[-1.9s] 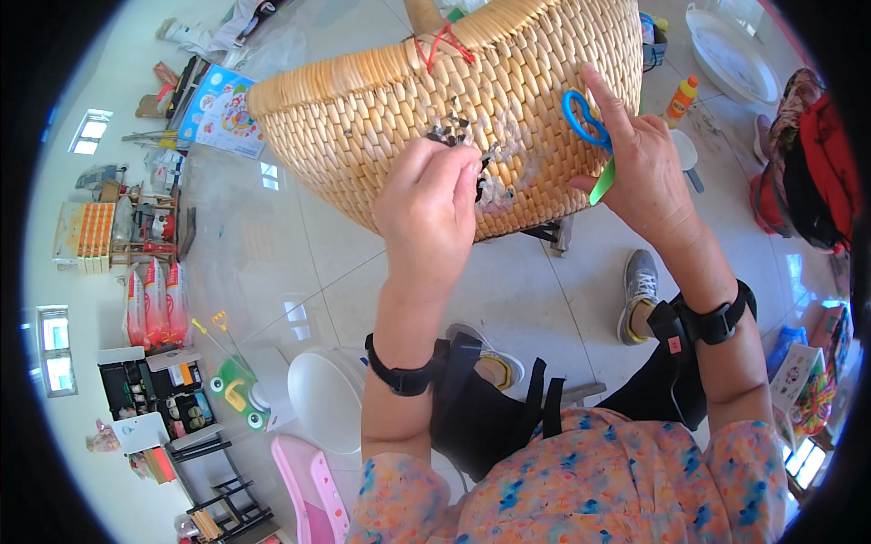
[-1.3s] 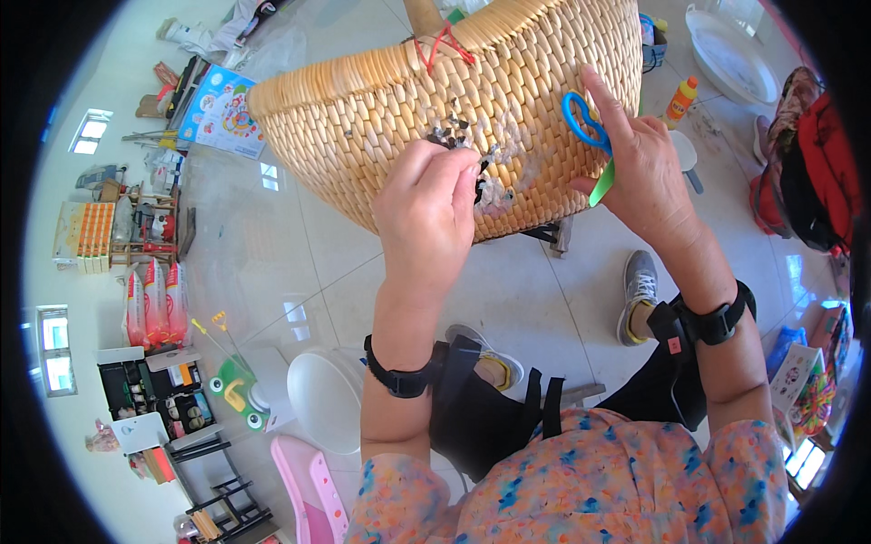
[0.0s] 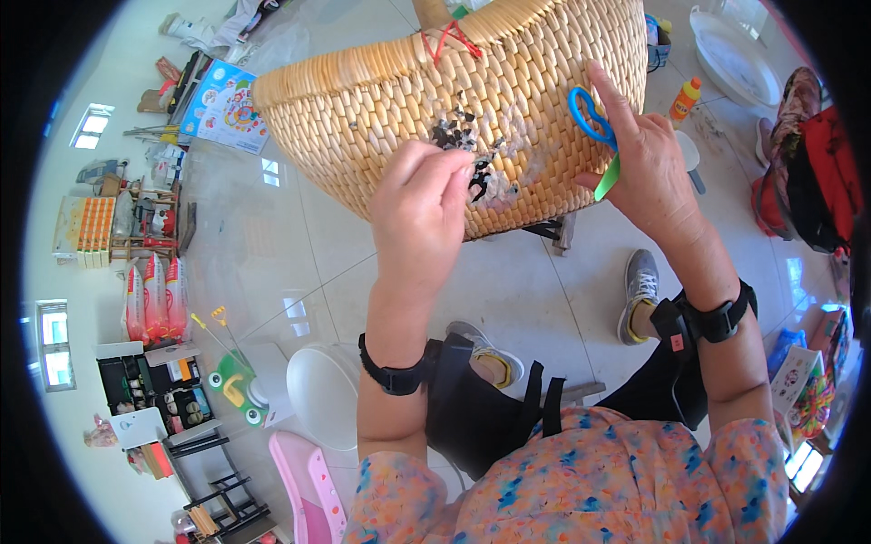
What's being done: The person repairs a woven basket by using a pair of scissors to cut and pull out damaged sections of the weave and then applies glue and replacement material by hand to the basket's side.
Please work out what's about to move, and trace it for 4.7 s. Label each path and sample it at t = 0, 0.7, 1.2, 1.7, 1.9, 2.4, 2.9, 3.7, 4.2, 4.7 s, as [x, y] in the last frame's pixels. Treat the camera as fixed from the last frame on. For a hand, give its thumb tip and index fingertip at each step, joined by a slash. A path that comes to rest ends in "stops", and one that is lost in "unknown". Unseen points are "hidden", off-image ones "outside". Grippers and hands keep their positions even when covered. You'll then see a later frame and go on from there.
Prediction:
thin toothpick: [479, 155] [476, 155] [489, 161] [482, 163] [467, 160] [480, 157] [489, 153] [482, 166] [468, 169] [463, 170]
left hand: [457, 166]/[463, 155] [463, 172]/[463, 162] [467, 172]/[471, 162] [461, 169]/[465, 156] [451, 167]/[453, 154] [456, 167]/[460, 154] [471, 171]/[475, 161] [462, 173]/[465, 162] [447, 178]/[449, 168] [445, 182]/[447, 172]

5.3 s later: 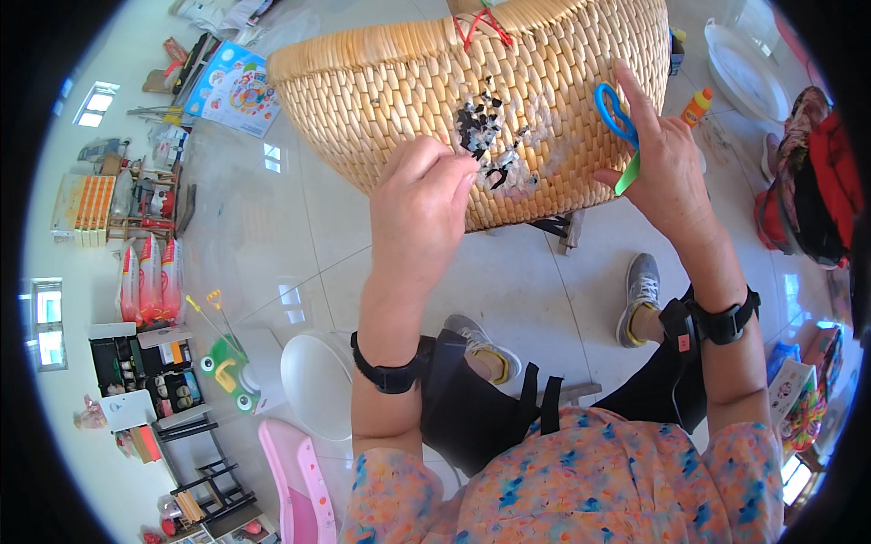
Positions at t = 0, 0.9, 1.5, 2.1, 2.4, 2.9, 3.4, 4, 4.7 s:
thin toothpick: [485, 167] [502, 167] [503, 162] [501, 156] [489, 150] [495, 156] [503, 166] stops
left hand: [464, 170]/[470, 160] [482, 175]/[486, 165] [481, 169]/[484, 158] [478, 170]/[482, 160] [471, 162]/[474, 151] [476, 168]/[479, 158] [484, 174]/[489, 163] [479, 173]/[482, 163] [486, 175]/[490, 165]

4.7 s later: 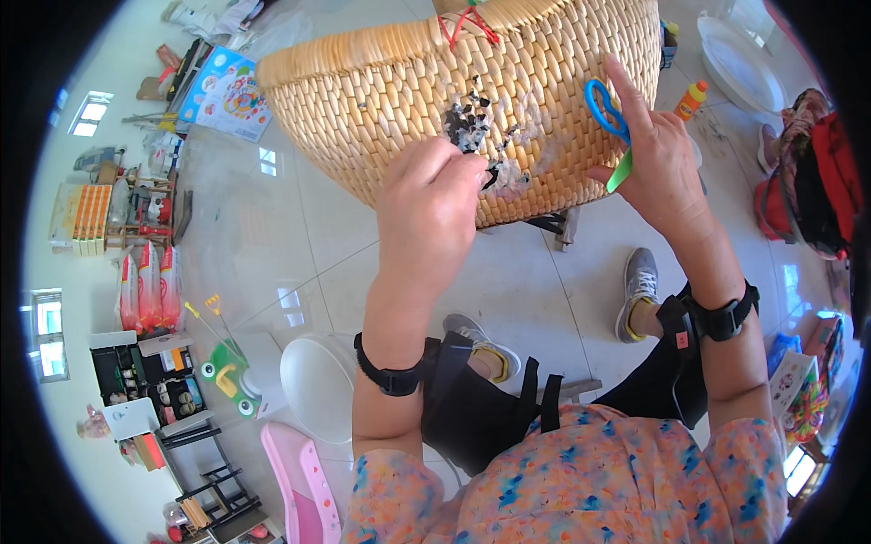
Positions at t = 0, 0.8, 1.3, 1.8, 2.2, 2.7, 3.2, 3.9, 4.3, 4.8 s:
thin toothpick: [494, 163] [489, 156] [479, 161] [489, 172] [475, 160] [475, 159] [486, 170] [504, 168] [498, 159] [496, 166]
left hand: [477, 174]/[481, 164] [478, 170]/[482, 161] [464, 172]/[468, 163] [470, 178]/[474, 170] [453, 166]/[456, 157] [453, 165]/[459, 156] [466, 183]/[470, 172] [483, 184]/[492, 171] [482, 177]/[489, 167] [476, 177]/[483, 167]

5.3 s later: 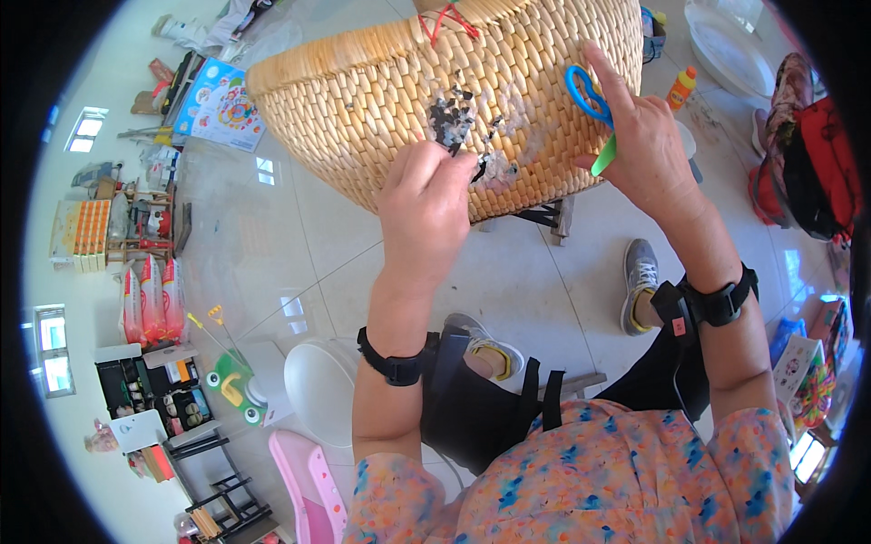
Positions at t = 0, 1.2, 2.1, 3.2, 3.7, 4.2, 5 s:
thin toothpick: [483, 156] [493, 157] [492, 152] [496, 158] [501, 171] [484, 161] [466, 157]
left hand: [465, 171]/[468, 160] [473, 172]/[479, 160] [475, 170]/[479, 160] [478, 182]/[491, 166] [477, 186]/[488, 174] [463, 173]/[469, 163] [450, 179]/[454, 166]
right hand: [590, 153]/[588, 45] [589, 152]/[586, 45] [587, 150]/[587, 45] [579, 154]/[589, 59] stops

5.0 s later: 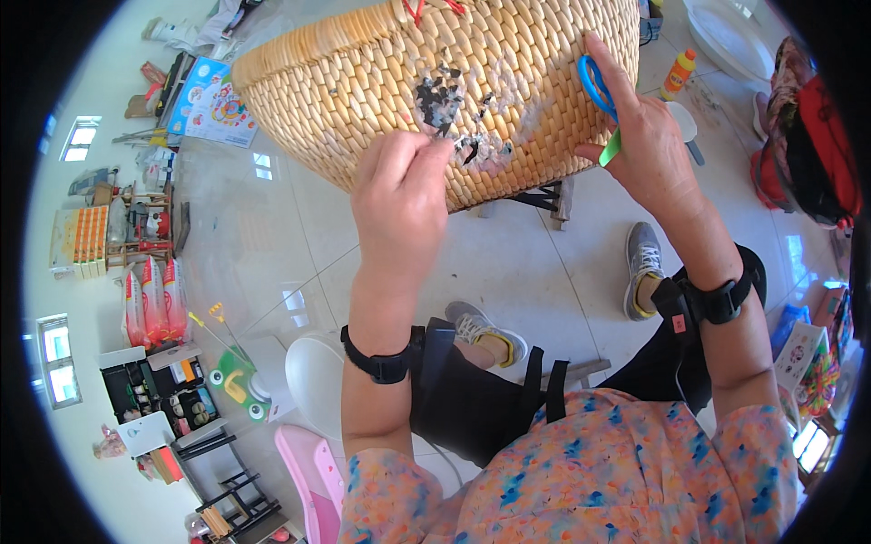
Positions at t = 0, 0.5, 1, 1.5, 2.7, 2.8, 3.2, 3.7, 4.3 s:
thin toothpick: [457, 140] [475, 150] [475, 150] [488, 171] [481, 158] [483, 170] [481, 155] [503, 167] [498, 156]
left hand: [442, 163]/[445, 150] [452, 175]/[463, 156] [454, 170]/[462, 156] [470, 190]/[477, 175] [471, 178]/[473, 169] [471, 181]/[473, 174] [472, 174]/[475, 164] [486, 178]/[491, 169] [483, 169]/[486, 162]

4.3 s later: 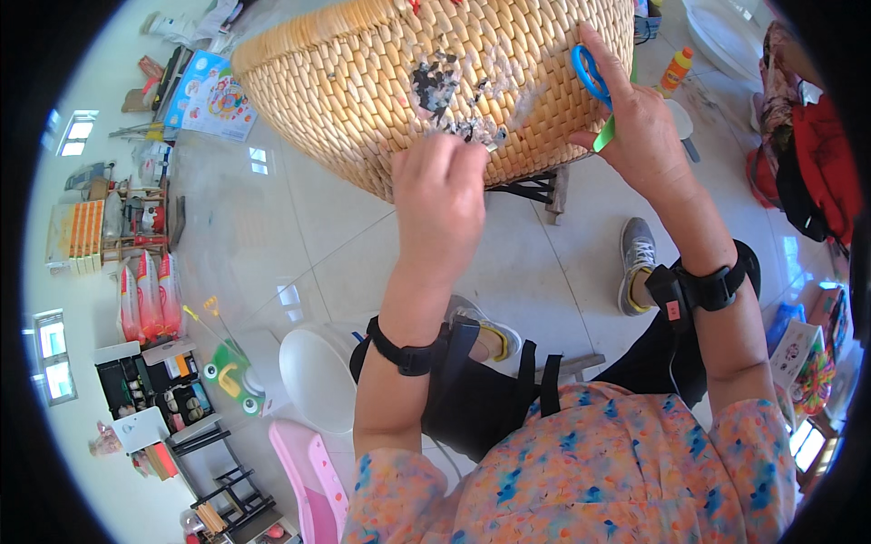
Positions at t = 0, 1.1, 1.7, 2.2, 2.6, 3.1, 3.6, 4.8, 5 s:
thin toothpick: [491, 147] [477, 143] [472, 146] [474, 152] [473, 158] [474, 165] [460, 160] [471, 140] [466, 134]
left hand: [476, 161]/[479, 153] [467, 169]/[472, 160] [461, 158]/[462, 153] [463, 169]/[463, 161] [462, 172]/[460, 167] [462, 179]/[463, 176] [450, 172]/[448, 171] [460, 157]/[462, 149] [450, 152]/[459, 143]

